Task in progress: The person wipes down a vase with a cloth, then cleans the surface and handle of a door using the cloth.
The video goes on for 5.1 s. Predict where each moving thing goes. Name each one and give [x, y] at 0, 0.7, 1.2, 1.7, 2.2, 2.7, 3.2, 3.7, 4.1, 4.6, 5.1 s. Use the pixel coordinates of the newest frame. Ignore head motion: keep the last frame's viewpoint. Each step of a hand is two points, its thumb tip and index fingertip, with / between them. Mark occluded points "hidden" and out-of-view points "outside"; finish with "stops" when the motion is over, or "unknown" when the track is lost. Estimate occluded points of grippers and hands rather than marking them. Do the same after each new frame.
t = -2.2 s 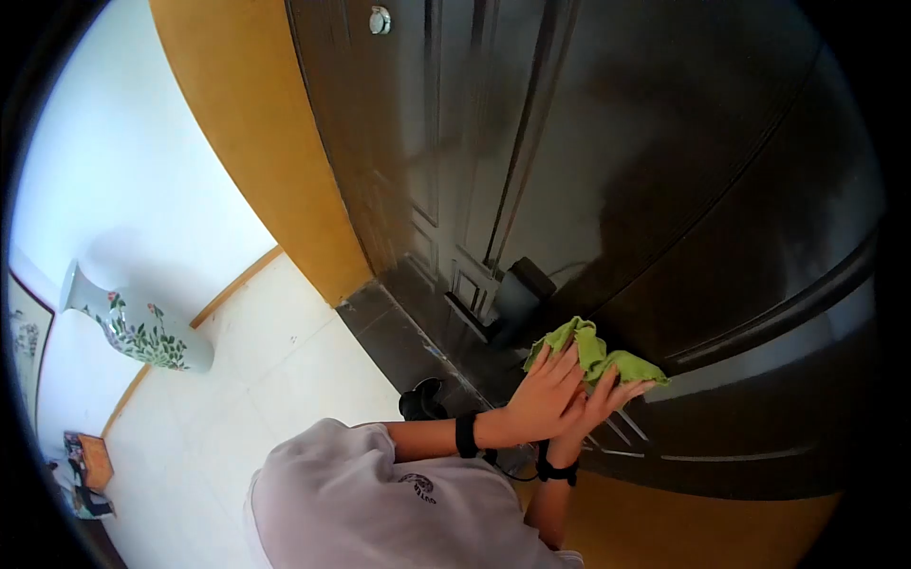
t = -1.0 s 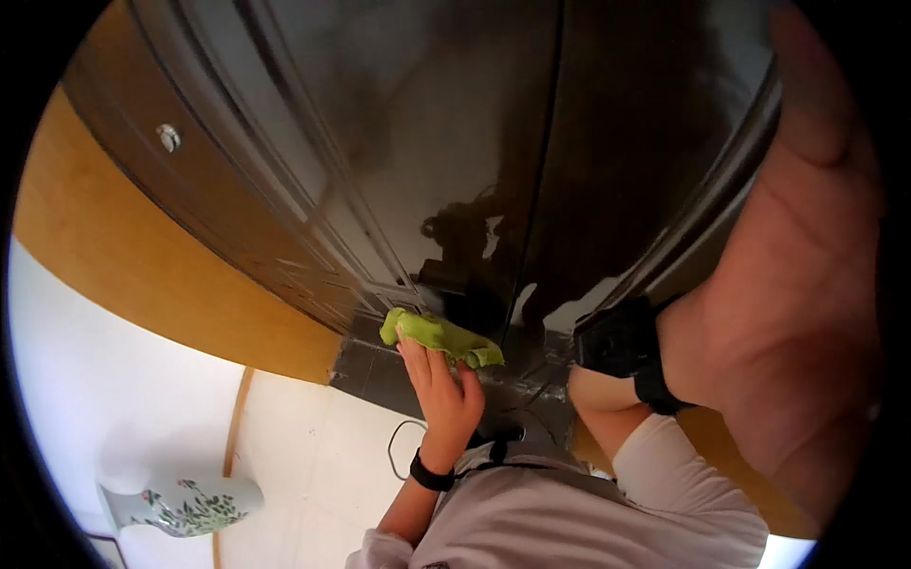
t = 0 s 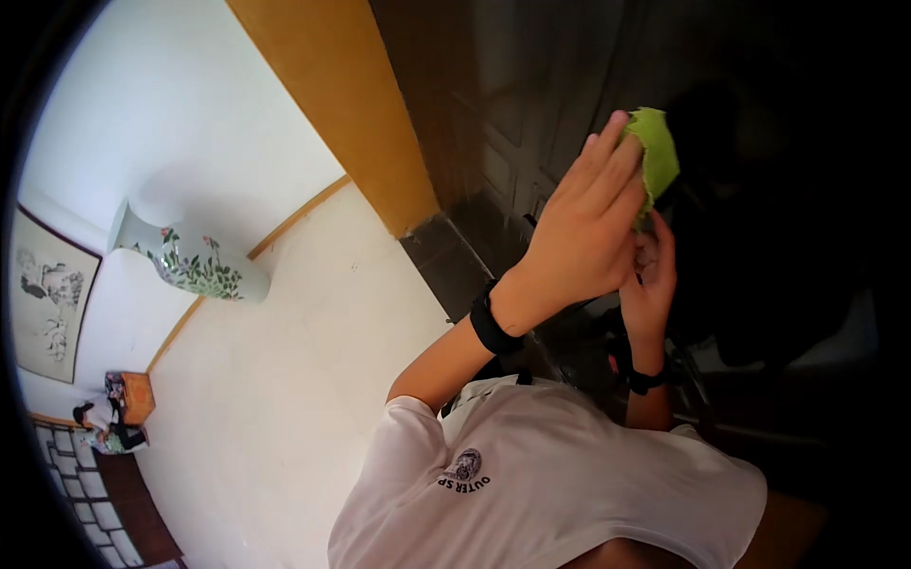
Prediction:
green cleaning cloth: [651, 156] [751, 260] [809, 319] [803, 292] [767, 234] [788, 230] [724, 292] [690, 279] [706, 283] [816, 268] hidden
left hand: [623, 224]/[643, 178] [716, 261]/[764, 214] [769, 295]/[792, 248] [793, 296]/[817, 239] [761, 234]/[763, 184] [749, 187]/[747, 137] [685, 279]/[692, 239] [700, 317]/[707, 270] [704, 332]/[718, 308] [796, 306]/[845, 228] unknown
right hand: [619, 253]/[631, 214] [775, 336]/[772, 317] [792, 372]/[806, 356] [771, 344]/[801, 322] [748, 294]/[785, 257] [761, 288]/[794, 250] [743, 345]/[760, 320] unknown

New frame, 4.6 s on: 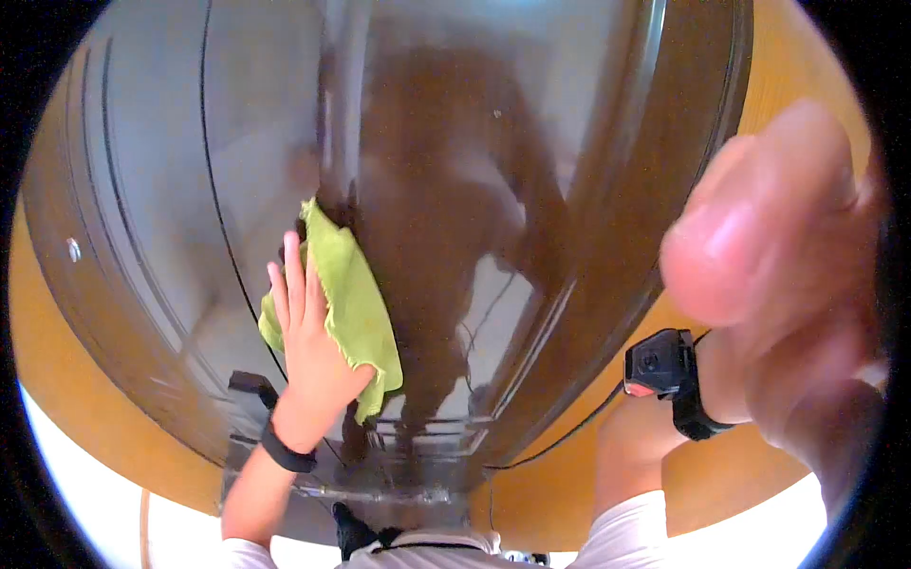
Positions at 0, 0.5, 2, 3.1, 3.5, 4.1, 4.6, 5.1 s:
green cleaning cloth: [342, 306] [406, 228] [418, 303] [276, 398] [251, 377] [296, 415] [288, 408] [298, 429]
left hand: [367, 338]/[332, 253] [373, 207]/[406, 160] [338, 320]/[320, 288] [256, 406]/[235, 389] [264, 392]/[251, 363] [287, 436]/[293, 420] [273, 425]/[279, 407] [267, 433]/[272, 423]
right hand: [716, 291]/[793, 201] [425, 321]/[445, 271] [449, 357]/[457, 322] [300, 418]/[281, 400] [293, 405]/[281, 382] [289, 440]/[289, 416] [271, 432]/[275, 424] [301, 459]/[308, 447]

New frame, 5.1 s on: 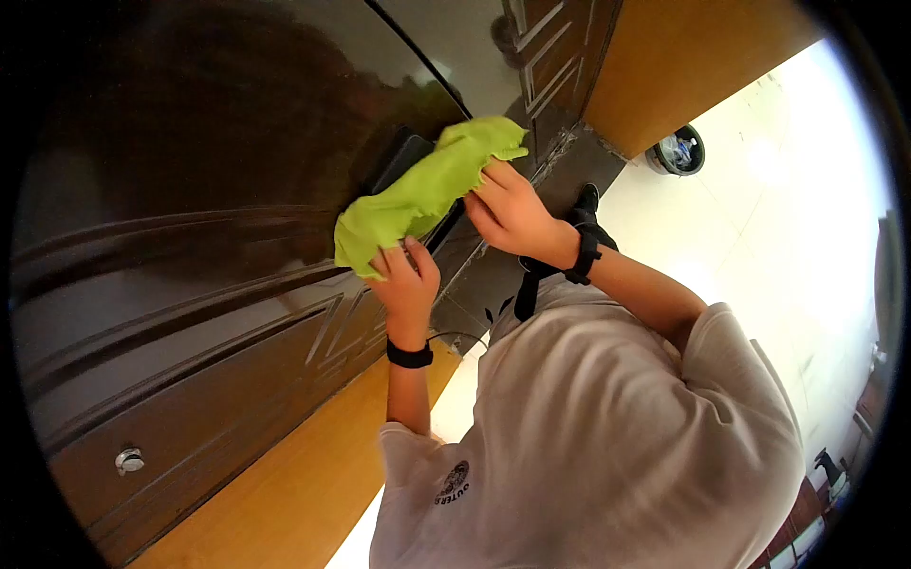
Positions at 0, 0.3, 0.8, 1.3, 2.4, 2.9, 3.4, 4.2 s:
green cleaning cloth: [426, 189] [454, 180] [462, 220] [466, 200] [461, 210] [450, 274] [413, 313] [331, 334]
left hand: [409, 240]/[400, 224] [447, 231]/[439, 214] [450, 243]/[433, 228] [455, 225]/[445, 225] [440, 251]/[431, 235] [405, 300]/[417, 277] [380, 336]/[381, 333] [334, 352]/[278, 394]
right hand: [471, 207]/[460, 186] [465, 199]/[464, 180] [473, 218]/[467, 213] [463, 188]/[470, 194] [475, 221]/[487, 222] [470, 314]/[455, 292] [436, 283]/[436, 291] [428, 276]/[394, 218]

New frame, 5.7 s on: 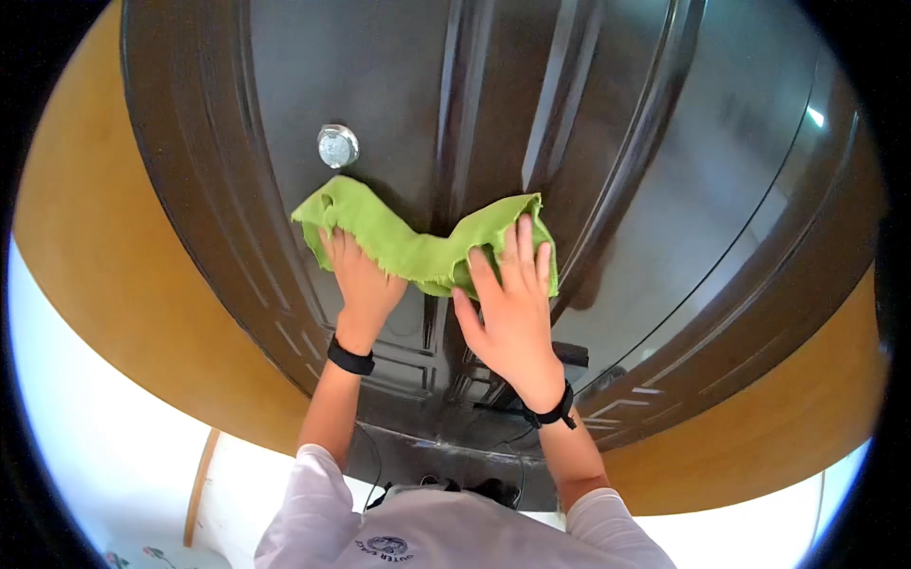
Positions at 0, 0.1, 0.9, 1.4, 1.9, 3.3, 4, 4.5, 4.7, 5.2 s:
green cleaning cloth: [427, 253] [415, 276] [402, 266] [411, 245] [407, 242] [343, 179] outside [241, 35] outside outside
left hand: [409, 245]/[380, 207] [407, 267]/[375, 229] [389, 256]/[368, 221] [402, 241]/[378, 201] [404, 253]/[395, 213] [341, 176]/[335, 132] outside [233, 32]/[221, 14] outside outside
right hand: [463, 291]/[474, 251] [449, 315]/[455, 282] [441, 322]/[447, 288] [441, 296]/[452, 261] [429, 274]/[447, 240] [358, 236]/[354, 195] outside [280, 34]/outside outside unknown

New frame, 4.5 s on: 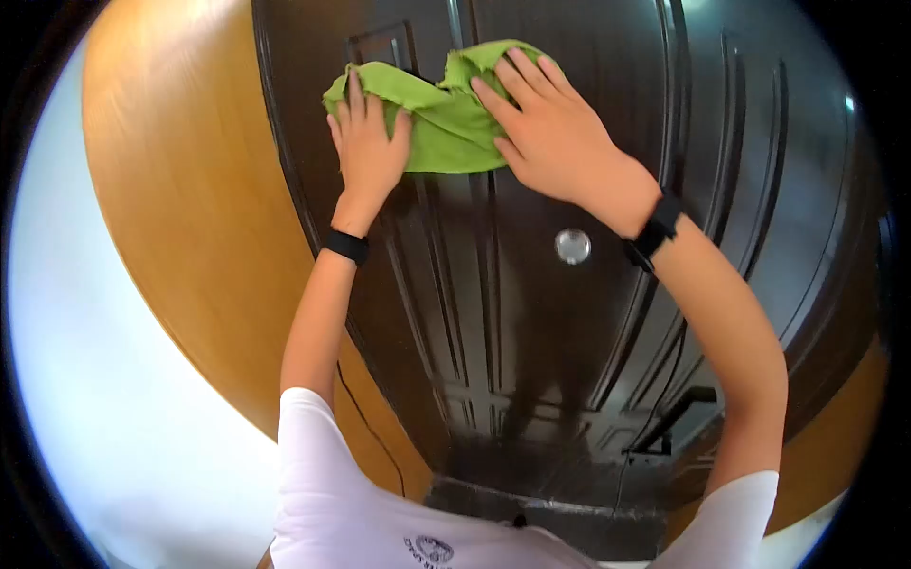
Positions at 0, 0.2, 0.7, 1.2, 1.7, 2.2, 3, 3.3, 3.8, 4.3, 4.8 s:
green cleaning cloth: [434, 117] [430, 51] [623, 48] [609, 168] [581, 281] [552, 417] [524, 414] [546, 417] [623, 431] [642, 427] [611, 460]
left hand: [406, 109]/[380, 85] [396, 64]/[368, 48] [602, 35]/outside unknown
right hand: [505, 128]/[482, 80] [463, 31]/outside [663, 31]/outside unknown

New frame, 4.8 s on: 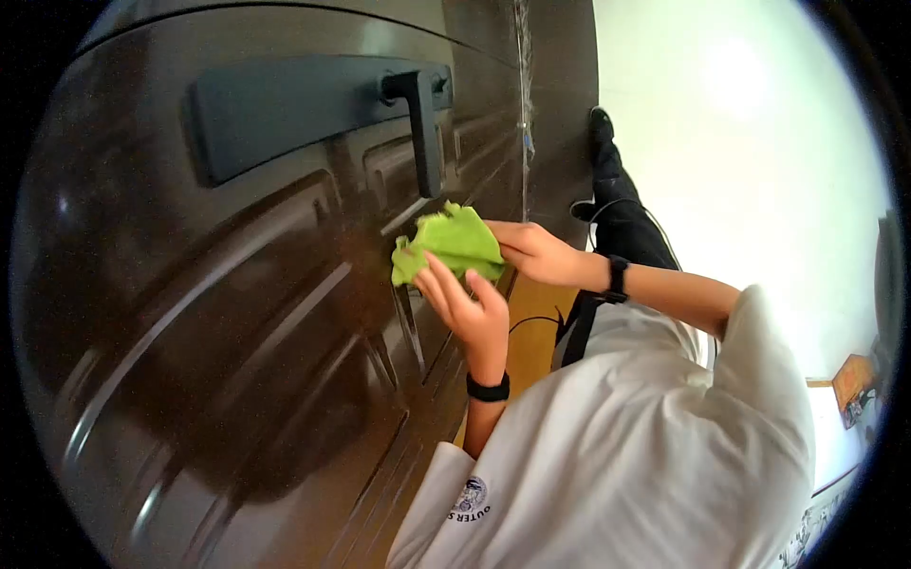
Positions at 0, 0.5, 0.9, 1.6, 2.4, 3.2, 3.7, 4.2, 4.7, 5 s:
green cleaning cloth: [450, 245] [402, 107] [407, 108] [405, 122] hidden hidden hidden hidden hidden hidden
left hand: [468, 273]/[421, 252] [435, 155]/[410, 153] [431, 115]/[414, 124] [405, 172]/[405, 176] unknown
right hand: [495, 251]/[467, 227] [435, 121]/[408, 69] [430, 99]/[386, 72] [422, 68]/[384, 67] unknown

